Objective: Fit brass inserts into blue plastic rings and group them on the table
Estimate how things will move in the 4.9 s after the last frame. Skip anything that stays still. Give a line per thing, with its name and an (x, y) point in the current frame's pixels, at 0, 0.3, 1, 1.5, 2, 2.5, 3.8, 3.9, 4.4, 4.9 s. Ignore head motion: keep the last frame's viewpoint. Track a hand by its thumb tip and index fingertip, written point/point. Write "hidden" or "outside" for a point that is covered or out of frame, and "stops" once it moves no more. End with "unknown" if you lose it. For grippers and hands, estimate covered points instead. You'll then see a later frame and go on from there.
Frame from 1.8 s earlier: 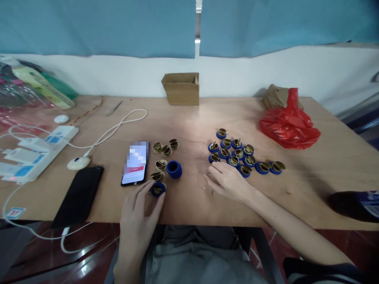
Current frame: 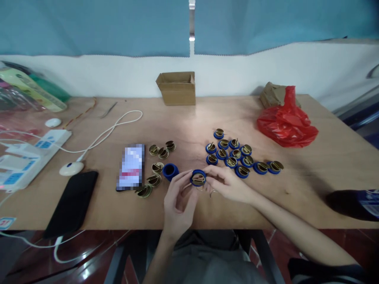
blue plastic ring: (198, 177) (198, 181) (200, 186) (193, 182) (188, 197) (189, 196) (198, 187) stops
round brass insert: (198, 180) (198, 183) (201, 189) (191, 185) (188, 194) (189, 195) (198, 186) stops
left hand: (195, 189)/(193, 174) (192, 187)/(193, 174) (194, 185)/(196, 184) (193, 184)/(191, 175) (187, 199)/(186, 190) (190, 199)/(189, 189) (202, 194)/(197, 175) (201, 193)/(196, 176) (204, 196)/(195, 177) (201, 194)/(194, 176)
right hand: (204, 181)/(199, 180) (205, 182)/(200, 184) (206, 184)/(203, 189) (200, 186)/(196, 184) (198, 181)/(199, 179) (200, 179)/(204, 177) (197, 181)/(202, 183) (197, 182)/(202, 183) (197, 187)/(205, 185) (196, 189)/(206, 188)

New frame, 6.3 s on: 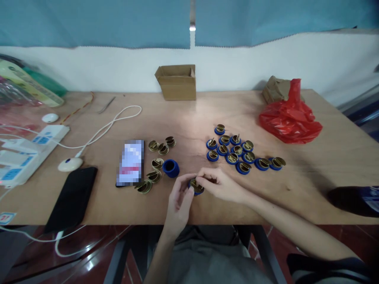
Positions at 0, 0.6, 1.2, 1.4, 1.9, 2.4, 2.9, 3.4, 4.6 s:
blue plastic ring: (196, 186) (197, 185) (197, 187) (196, 186) (192, 184) (193, 187) (196, 180) (204, 174) hidden
round brass insert: (197, 186) (200, 185) (197, 186) (196, 186) (194, 184) (194, 187) (192, 182) (205, 172) hidden
left hand: (193, 186)/(196, 176) (198, 191)/(197, 177) (190, 185)/(194, 176) (188, 184)/(194, 177) (196, 188)/(187, 172) (197, 194)/(192, 182) (199, 187)/(182, 170) (197, 189)/(188, 170) (174, 167)/(169, 159)
right hand: (194, 179)/(200, 187) (201, 186)/(207, 191) (195, 179)/(199, 192) (194, 178)/(199, 190) (196, 180)/(203, 176) (194, 182)/(201, 181) (196, 189)/(194, 182) (203, 168)/(208, 173) (223, 161)/(216, 158)

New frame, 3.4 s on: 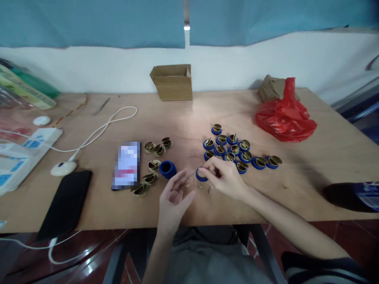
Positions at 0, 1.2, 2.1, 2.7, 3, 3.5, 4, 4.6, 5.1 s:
blue plastic ring: (201, 174) hidden hidden (222, 163) stops
round brass insert: (202, 173) hidden hidden (222, 161) stops
blue plastic ring: (166, 167) (167, 167) (139, 189) (177, 198) (178, 194) (185, 197) (188, 189) (189, 188) (191, 192)
round brass insert: (140, 189) (140, 189) (137, 191) (176, 199) (178, 195) (184, 199) (188, 191) (189, 191) (191, 193)
left hand: (194, 189)/(185, 171) (171, 168)/(166, 161) (146, 191)/(136, 182) (180, 204)/(177, 191) (181, 201)/(177, 187) (187, 205)/(184, 190) (183, 192)/(184, 183) (183, 191)/(184, 184) (184, 190)/(185, 189)
right hand: (200, 168)/(206, 173) (221, 161)/(214, 158) (209, 169)/(205, 173) (205, 175)/(204, 181) (200, 181)/(200, 187) (189, 198)/(191, 200) (199, 190)/(188, 188) (196, 186)/(187, 183) (196, 187)/(189, 187)

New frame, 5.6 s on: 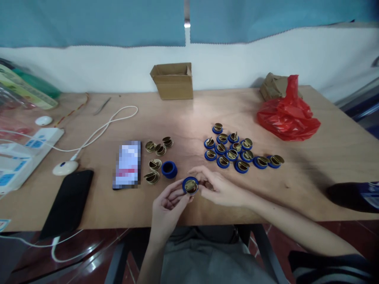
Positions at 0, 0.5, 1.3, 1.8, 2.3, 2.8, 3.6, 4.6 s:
blue plastic ring: (190, 185) (190, 190) (185, 189) (185, 188) (188, 193) (196, 205) (190, 201) (187, 199)
round brass insert: (190, 186) (187, 191) (185, 189) (185, 188) (188, 193) (196, 205) (190, 201) (187, 198)
left hand: (190, 193)/(184, 181) (198, 197)/(190, 182) (193, 194)/(182, 182) (192, 193)/(183, 182) (196, 201)/(188, 185) (201, 219)/(199, 195) (197, 213)/(194, 192) (194, 208)/(190, 189)
right hand: (200, 188)/(188, 175) (194, 189)/(189, 178) (199, 184)/(201, 184) (200, 182)/(199, 185) (195, 176)/(201, 176) (194, 182)/(200, 181) (195, 180)/(200, 180) (192, 184)/(196, 187)

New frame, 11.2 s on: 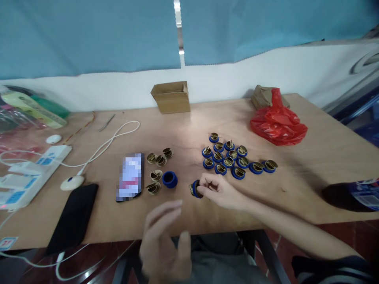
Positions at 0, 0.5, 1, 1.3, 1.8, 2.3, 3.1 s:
right hand: (196, 189)/(206, 193) (196, 192)/(206, 197) (196, 199)/(200, 205) (195, 201)/(201, 206) (197, 198)/(199, 203) (198, 187)/(198, 184) (200, 184)/(201, 180)

